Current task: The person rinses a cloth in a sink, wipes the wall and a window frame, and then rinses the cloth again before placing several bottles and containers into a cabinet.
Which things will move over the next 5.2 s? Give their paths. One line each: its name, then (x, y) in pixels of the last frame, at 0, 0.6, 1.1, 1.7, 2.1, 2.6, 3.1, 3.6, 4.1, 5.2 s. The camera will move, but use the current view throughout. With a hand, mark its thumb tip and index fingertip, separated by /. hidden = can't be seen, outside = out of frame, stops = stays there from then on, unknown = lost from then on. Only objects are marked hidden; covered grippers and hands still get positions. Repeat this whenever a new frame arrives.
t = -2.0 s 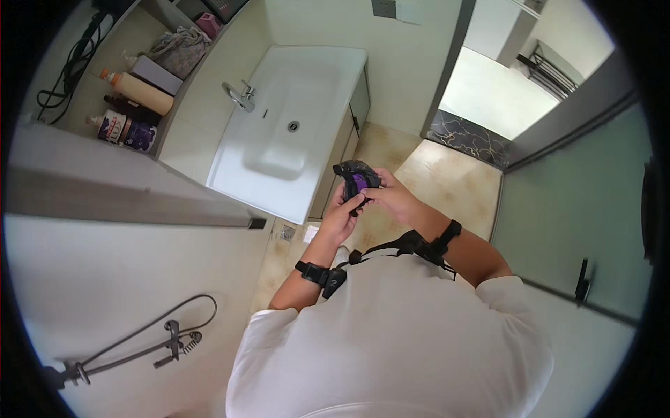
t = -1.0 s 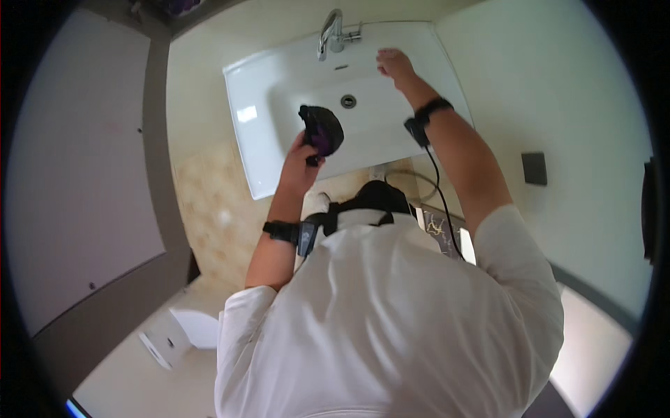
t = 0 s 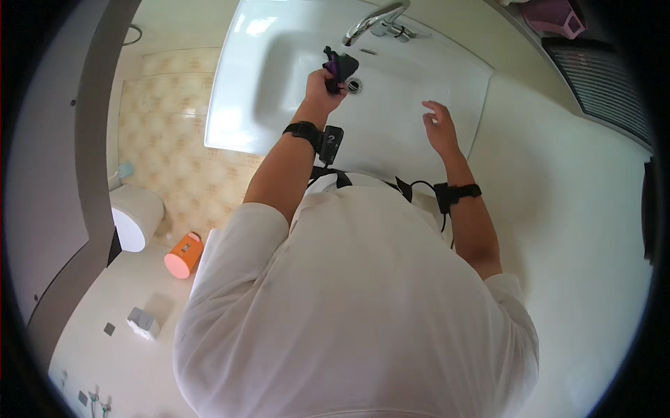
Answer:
dark gray and purple cloth: (340, 69) (341, 68) (343, 67) (352, 68) (365, 74) (368, 78) (365, 74) (357, 74) (347, 61) (348, 75)
left hand: (331, 74)/(334, 72) (333, 72)/(339, 71) (340, 73)/(347, 70) (350, 78)/(351, 65) (353, 79)/(357, 78) (350, 68)/(344, 65) (352, 68)/(350, 57) (333, 63)/(335, 58) (333, 46)/(347, 51) (338, 51)/(357, 53)
right hand: (425, 115)/(424, 102) (427, 118)/(423, 108) (424, 116)/(419, 107) (379, 75)/(375, 73) (372, 61)/(372, 58) (372, 60)/(375, 59) (361, 61)/(362, 56) (365, 76)/(360, 63) (361, 79)/(355, 66) (370, 75)/(361, 76)

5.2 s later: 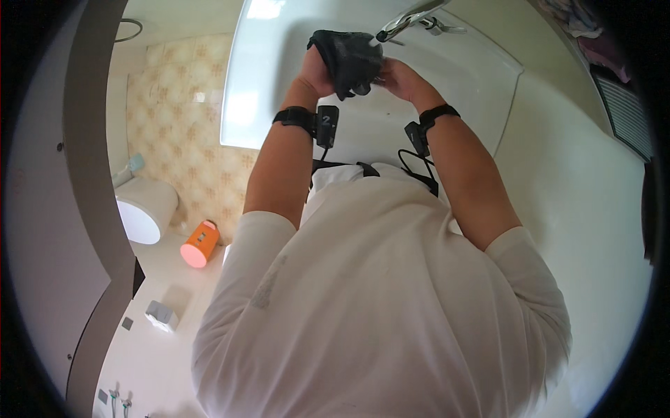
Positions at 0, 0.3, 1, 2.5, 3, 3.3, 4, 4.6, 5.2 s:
dark gray and purple cloth: (348, 61) (360, 59) (354, 56) (361, 69) (358, 59) (357, 64) (356, 56) (357, 67) (364, 62)
left hand: (333, 36)/(357, 37) (320, 38)/(335, 43) (338, 39)/(361, 36) (344, 42)/(352, 43) (333, 33)/(341, 37) (339, 44)/(332, 33) (339, 38)/(344, 41) (351, 53)/(346, 46) (362, 81)/(354, 79)
right hand: (374, 59)/(364, 60) (395, 44)/(391, 42) (362, 60)/(361, 50) (395, 91)/(396, 72) (399, 52)/(404, 37) (383, 69)/(378, 44) (388, 39)/(377, 37) (375, 80)/(375, 56) (390, 54)/(379, 47)

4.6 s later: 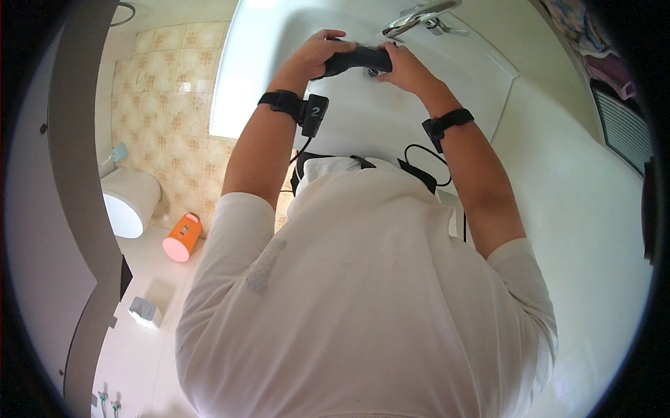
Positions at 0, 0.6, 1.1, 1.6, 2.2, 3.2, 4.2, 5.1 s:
dark gray and purple cloth: (358, 59) (367, 53) (373, 48) (369, 46) (375, 50) (356, 62) (358, 60) (374, 49)
left hand: (355, 43)/(349, 37) (364, 72)/(355, 70) (362, 52)/(359, 44) (358, 49)/(350, 40) (370, 65)/(370, 46) (356, 61)/(361, 51) (361, 54)/(357, 34) (375, 44)/(368, 21)
right hand: (376, 72)/(377, 49) (393, 47)/(382, 40) (377, 58)/(389, 65) (380, 49)/(389, 43) (385, 51)/(391, 36) (377, 44)/(372, 31) (370, 56)/(372, 46) (390, 34)/(380, 39)

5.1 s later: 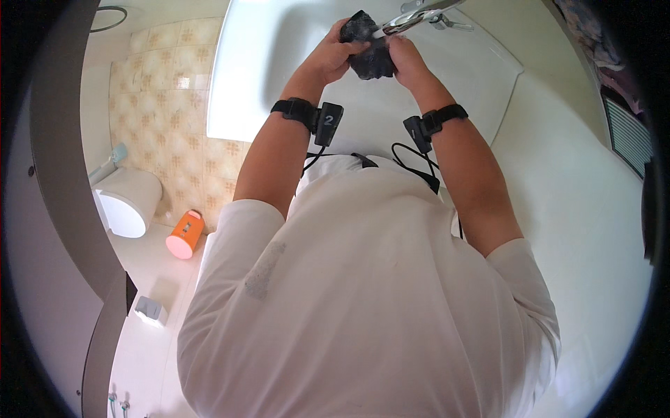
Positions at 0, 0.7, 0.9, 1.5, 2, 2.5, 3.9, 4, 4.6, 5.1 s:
dark gray and purple cloth: (367, 48) (350, 54) (350, 48) (352, 49) (354, 59) (358, 56) (338, 98) (331, 95) (347, 64) (352, 111)
chrome faucet lever handle: (453, 24) (453, 24) (453, 24) (453, 24) (453, 24) (453, 24) (444, 24) (436, 17) (428, 21) (428, 21)
left hand: (368, 43)/(361, 20) (356, 49)/(352, 32) (358, 44)/(345, 34) (340, 42)/(332, 29) (349, 56)/(344, 49) (371, 70)/(365, 64) (343, 95)/(339, 103) (333, 94)/(330, 91) (353, 82)/(348, 59) (323, 55)/(360, 74)
right hand: (383, 32)/(374, 37) (356, 40)/(356, 43) (365, 43)/(372, 36) (362, 53)/(376, 25) (371, 63)/(365, 47) (372, 56)/(358, 44) (446, 28)/(455, 23) (439, 21)/(457, 15) (356, 63)/(349, 60) (363, 103)/(349, 97)

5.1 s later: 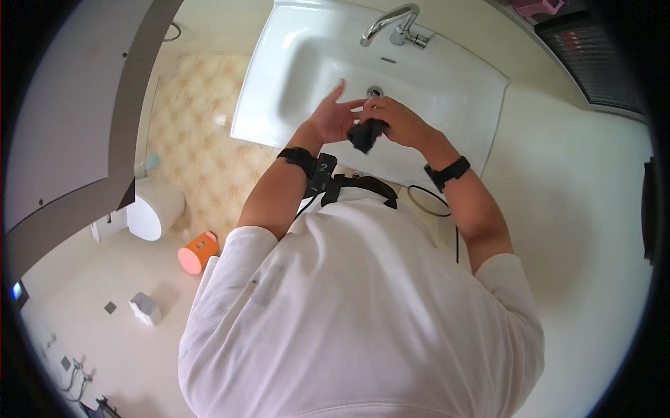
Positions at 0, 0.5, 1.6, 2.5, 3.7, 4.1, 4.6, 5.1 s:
dark gray and purple cloth: (366, 133) (388, 118) (371, 125) (151, 207) (47, 145) hidden hidden hidden
left hand: (344, 81)/(376, 103) (378, 122)/(375, 117) (351, 137)/(343, 123) (143, 208)/(143, 203) (50, 170)/(51, 166) (56, 189)/(57, 188) (59, 219)/(59, 217) (55, 220)/(55, 219)
right hand: (378, 127)/(364, 118) (395, 119)/(401, 114) (377, 135)/(378, 120) (141, 209)/(145, 205) (41, 140)/(44, 142) unknown

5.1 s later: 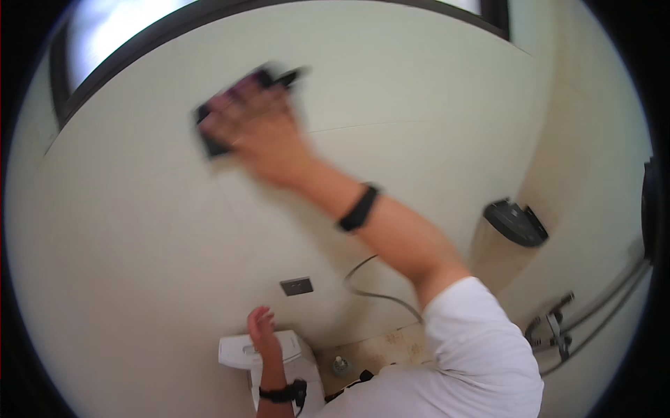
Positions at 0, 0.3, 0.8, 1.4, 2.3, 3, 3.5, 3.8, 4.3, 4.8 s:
dark gray and purple cloth: (243, 107) (508, 71) (430, 111) (118, 192) (463, 21) (481, 31) (168, 44) (108, 87) (69, 116) (114, 53)
left hand: (263, 316)/(261, 307) (311, 268)/(290, 252) (306, 282)/(286, 261) (224, 377)/(206, 364) (312, 288)/(305, 269) (300, 295)/(290, 282) (213, 365)/(205, 356) (203, 394)/(195, 388) outside/(190, 416) (196, 407)/(189, 402)
right hand: (234, 146)/(213, 124) (491, 70)/(504, 53) (389, 108)/(436, 90) (124, 215)/(105, 202) (446, 36)/(448, 8) (469, 19)/(472, 33) (146, 53)/(168, 51) (86, 102)/(103, 93) (56, 103)/(69, 98) (99, 38)/(109, 42)

